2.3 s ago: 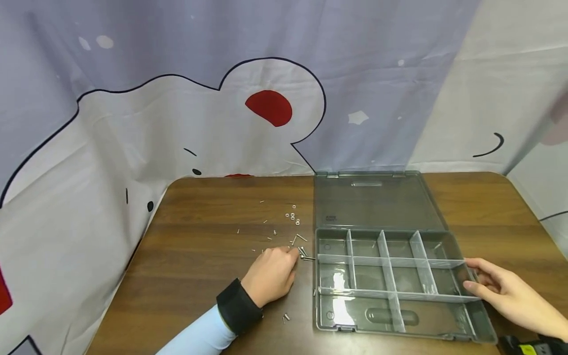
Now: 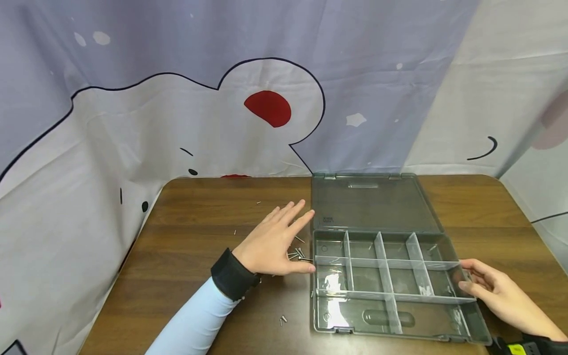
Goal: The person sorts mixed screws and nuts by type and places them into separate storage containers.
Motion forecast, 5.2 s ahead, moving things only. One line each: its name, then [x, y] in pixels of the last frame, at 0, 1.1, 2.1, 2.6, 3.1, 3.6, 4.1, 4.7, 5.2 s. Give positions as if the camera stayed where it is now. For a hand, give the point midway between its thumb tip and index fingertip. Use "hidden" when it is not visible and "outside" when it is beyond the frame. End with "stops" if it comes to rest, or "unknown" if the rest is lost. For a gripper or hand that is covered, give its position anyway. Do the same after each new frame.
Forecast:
long silver screw: [299, 240] [299, 240] [308, 232] [334, 237] [333, 246] [332, 257] stops
left hand: [310, 237] [292, 238] [300, 229] [323, 233] [332, 236] [318, 230] [296, 235] [285, 244] [284, 245]

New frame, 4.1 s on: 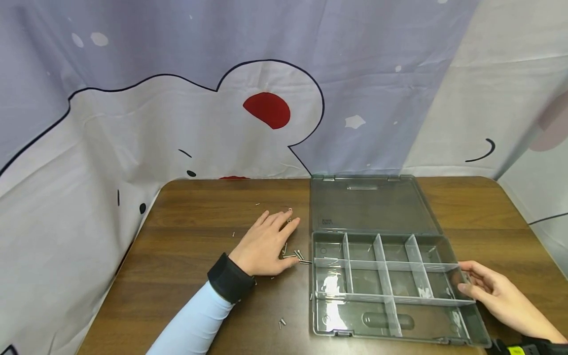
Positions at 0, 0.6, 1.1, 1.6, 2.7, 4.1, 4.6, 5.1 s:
long silver screw: hidden hidden [289, 247] [292, 246] [330, 239] hidden hidden hidden
left hand: [295, 237] [284, 245] [283, 247] [283, 249] [320, 235] [296, 243] [287, 257] [291, 255]

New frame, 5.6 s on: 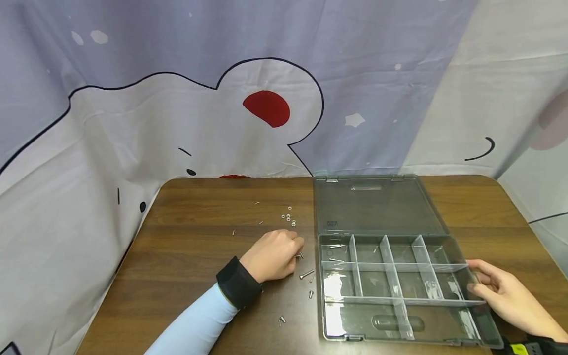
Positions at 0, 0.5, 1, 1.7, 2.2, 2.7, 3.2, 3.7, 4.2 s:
long silver screw: [298, 255] [328, 244] [342, 246] [346, 262] stops
long silver screw: [289, 252] [289, 252] [289, 252] [289, 252] [289, 252] [289, 252] [290, 252] [291, 251] [316, 239]
left hand: [289, 251] [314, 239] [329, 240] [337, 246] [305, 245] [290, 251] [283, 252] [285, 247] [306, 236]

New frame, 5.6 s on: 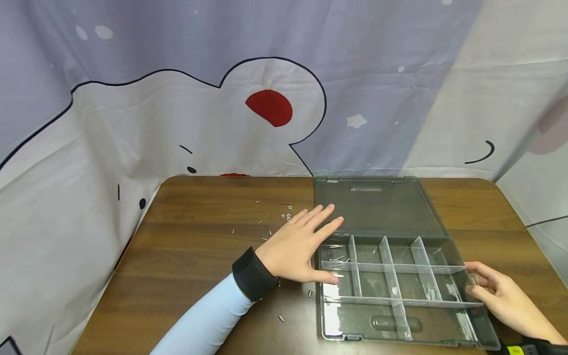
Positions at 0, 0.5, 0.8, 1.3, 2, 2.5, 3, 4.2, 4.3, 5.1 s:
long silver screw: [300, 252] [300, 252] [300, 252] [300, 252] [296, 250] [299, 245] [328, 240] hidden hidden hidden
left hand: [335, 247] [307, 245] [300, 248] [296, 249] [287, 248] [292, 243] [316, 238] [335, 242] [326, 244] [302, 271]

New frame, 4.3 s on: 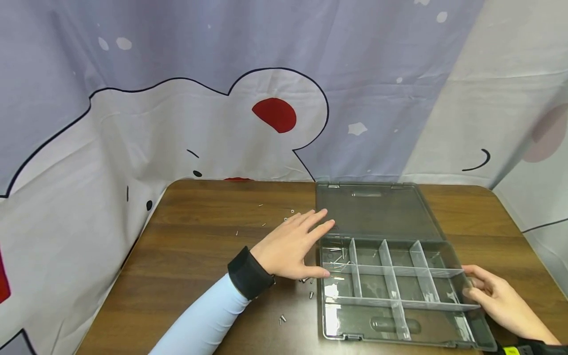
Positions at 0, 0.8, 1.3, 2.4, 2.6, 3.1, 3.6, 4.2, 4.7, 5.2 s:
long silver screw: [300, 255] [300, 255] [303, 275] [325, 260] [338, 259] hidden hidden [348, 296] stops
left hand: [328, 245] [304, 272] [296, 276] [309, 260] [320, 260] [339, 265] [360, 283] [325, 271] [311, 278] [306, 274]

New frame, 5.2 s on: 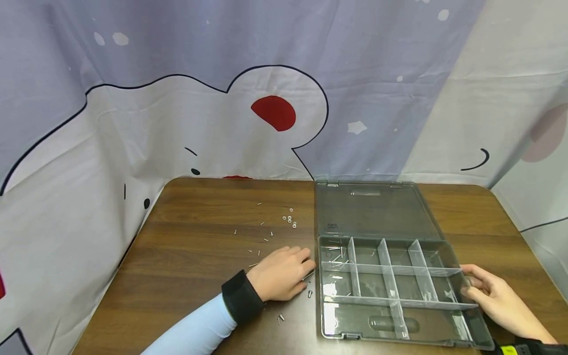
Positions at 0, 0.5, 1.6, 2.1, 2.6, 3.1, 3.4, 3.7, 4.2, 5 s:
long silver screw: [308, 276] [309, 272] hidden [282, 247] [282, 247] [285, 250] [289, 254] [303, 252] [339, 263] hidden
left hand: [305, 273] [302, 266] [280, 267] [260, 274] [274, 248] [280, 247] [283, 249] [294, 247] [325, 260] [331, 275]

